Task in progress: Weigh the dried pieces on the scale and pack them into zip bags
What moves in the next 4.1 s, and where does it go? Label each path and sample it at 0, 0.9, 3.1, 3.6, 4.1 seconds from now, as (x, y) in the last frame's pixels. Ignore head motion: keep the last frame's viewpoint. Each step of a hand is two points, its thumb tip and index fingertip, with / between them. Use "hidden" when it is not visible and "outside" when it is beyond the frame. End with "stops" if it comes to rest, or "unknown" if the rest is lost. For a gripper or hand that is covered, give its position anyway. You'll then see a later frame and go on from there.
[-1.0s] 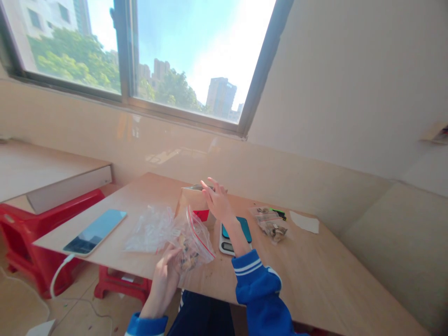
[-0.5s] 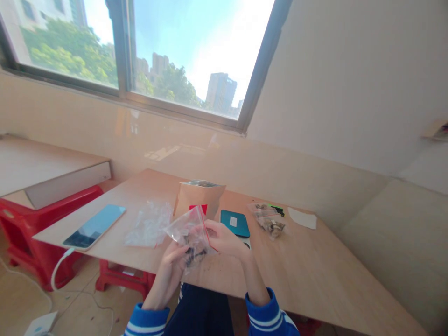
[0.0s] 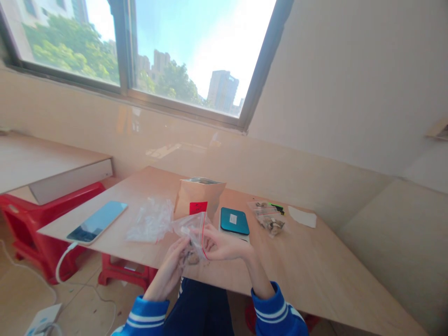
clear zip bag with red seal: (191, 237) (199, 233) (181, 221) (157, 216) (160, 218)
handful of dried slices: (193, 252) (196, 240) (204, 215) (199, 178) (204, 181)
left hand: (192, 239)/(195, 236) (190, 237)/(194, 224) (164, 225)/(170, 215) (137, 227)/(143, 216) (142, 226)/(150, 213)
right hand: (201, 261)/(188, 234) (197, 247)/(189, 240) (200, 227)/(202, 208) (202, 182)/(196, 180) (206, 179)/(203, 177)

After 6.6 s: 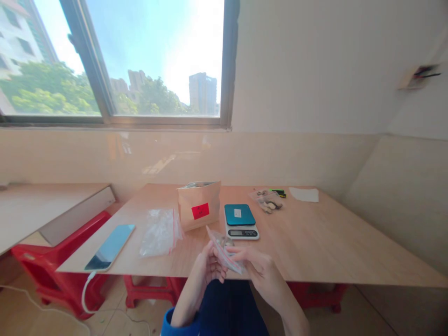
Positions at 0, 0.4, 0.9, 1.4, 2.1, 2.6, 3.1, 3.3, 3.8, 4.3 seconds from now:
clear zip bag with red seal: (225, 252) (226, 263) (223, 253) (220, 261) (232, 247) (238, 243) (222, 245) (218, 246) (208, 246) (190, 241)
handful of dried slices: hidden hidden hidden hidden hidden hidden hidden hidden (208, 247) (199, 231)
left hand: (217, 241)/(224, 262) (220, 248)/(220, 272) (220, 248)/(225, 256) (225, 251)/(224, 266) (225, 252)/(219, 272) (217, 244)/(233, 242) (206, 238)/(211, 238) (204, 242)/(209, 236) (197, 242)/(198, 233) (177, 240)/(184, 230)
right hand: (239, 256)/(228, 262) (240, 261)/(225, 268) (226, 256)/(225, 253) (226, 255)/(225, 261) (251, 232)/(252, 240) (259, 229)/(257, 234) (240, 240)/(235, 238) (224, 247)/(222, 235) (205, 250)/(203, 242) (198, 237)/(200, 227)

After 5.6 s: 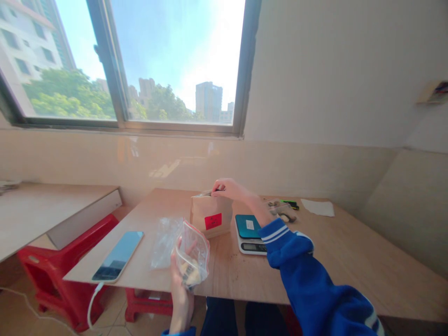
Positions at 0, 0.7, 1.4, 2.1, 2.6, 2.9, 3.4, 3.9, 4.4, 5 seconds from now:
clear zip bag with red seal: hidden (203, 256) (216, 248) (207, 238) (206, 238) (209, 237) (210, 236) (212, 237) (210, 241) (178, 242)
handful of dried slices: hidden (205, 269) (215, 249) (218, 186) (217, 192) (215, 194) (212, 194) hidden hidden hidden
handful of dried slices: hidden hidden hidden (197, 251) (197, 252) (201, 253) (203, 253) (209, 251) (225, 239) (210, 194)
right hand: (213, 194)/(212, 193) (217, 237)/(209, 242) (218, 269)/(208, 258) (223, 183)/(219, 185) (215, 188)/(215, 189) (217, 193)/(213, 193) (218, 193)/(211, 193) (226, 232)/(219, 236) (225, 249)/(221, 239) (214, 199)/(209, 198)

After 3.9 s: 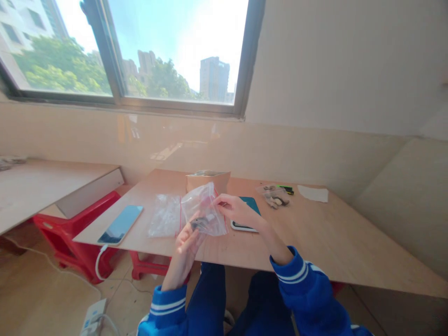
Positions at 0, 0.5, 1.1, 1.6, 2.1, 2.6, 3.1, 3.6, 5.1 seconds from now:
clear zip bag with red seal: (203, 211) (202, 216) (173, 215) (168, 215) stops
clear zip bag with red seal: (276, 199) (276, 199) (276, 199) (276, 199) (276, 199) (278, 197) (257, 229) (232, 214) (248, 229)
handful of dried slices: (199, 223) (214, 213) (204, 173) hidden hidden hidden hidden hidden hidden
left hand: (200, 230)/(199, 214) (195, 226)/(197, 219) (168, 230)/(170, 216) (161, 211)/(153, 203) (179, 217)/(180, 213) (176, 206)/(172, 201) (243, 228)/(240, 210) (238, 232)/(237, 228) (223, 226)/(224, 238)
right hand: (216, 207)/(209, 210) (213, 220)/(211, 213) (208, 178)/(203, 177) (216, 177)/(211, 181) (249, 173)/(242, 173) (279, 202)/(277, 201) (271, 219)/(265, 223) (238, 225)/(238, 224) (273, 222)/(269, 224)

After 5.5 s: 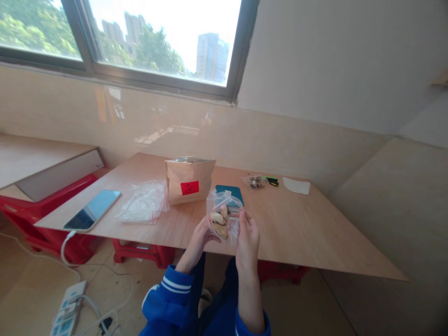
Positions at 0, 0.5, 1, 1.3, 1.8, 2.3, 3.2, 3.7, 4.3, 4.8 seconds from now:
clear zip bag with red seal: (224, 217) (211, 208) (206, 205) (195, 201) (177, 204) (173, 203) (184, 196) (190, 200) (180, 198) (168, 196)
handful of dried slices: hidden hidden (205, 208) (206, 202) (197, 157) (191, 161) hidden hidden hidden hidden
handful of dried slices: hidden hidden hidden hidden hidden hidden (184, 208) (189, 209) (204, 187) (191, 159)
left hand: (210, 217)/(219, 218) (205, 213)/(202, 216) (199, 212)/(196, 211) (191, 211)/(194, 206) (170, 213)/(179, 211) (166, 212)/(175, 211) (169, 209)/(182, 201) (186, 212)/(184, 206) (171, 209)/(171, 205) (157, 210)/(158, 205)
right hand: (243, 211)/(240, 211) (210, 213)/(209, 201) (209, 211)/(203, 208) (212, 206)/(206, 199) (199, 158)/(192, 157) (193, 162)/(187, 163) (194, 203)/(187, 200) (194, 217)/(188, 204) (206, 192)/(206, 185) (188, 163)/(183, 163)

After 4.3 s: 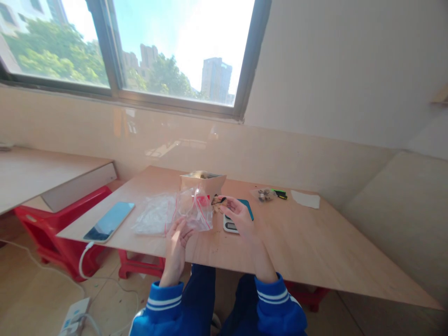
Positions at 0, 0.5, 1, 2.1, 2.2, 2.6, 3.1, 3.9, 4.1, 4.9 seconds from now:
clear zip bag with red seal: (194, 211) (182, 209) (183, 207) (186, 227) (180, 225) (160, 210) stops
clear zip bag with red seal: (264, 194) (264, 194) (264, 194) (264, 194) (264, 194) (264, 194) (258, 198) (238, 212) (233, 214) (223, 219)
handful of dried slices: (218, 201) (204, 174) (205, 176) hidden hidden hidden hidden hidden hidden hidden
left hand: (186, 222)/(185, 218) (172, 222)/(173, 218) (176, 221)/(177, 215) (170, 209)/(172, 210) (168, 204)/(169, 205) (156, 192)/(149, 185) (178, 202)/(181, 199) (233, 228)/(235, 225) (234, 231)/(235, 227) (230, 234)/(230, 242)
right hand: (220, 206)/(219, 198) (202, 177)/(196, 178) (203, 178)/(201, 183) (192, 219)/(195, 208) (190, 223)/(195, 214) (243, 196)/(239, 196) unknown

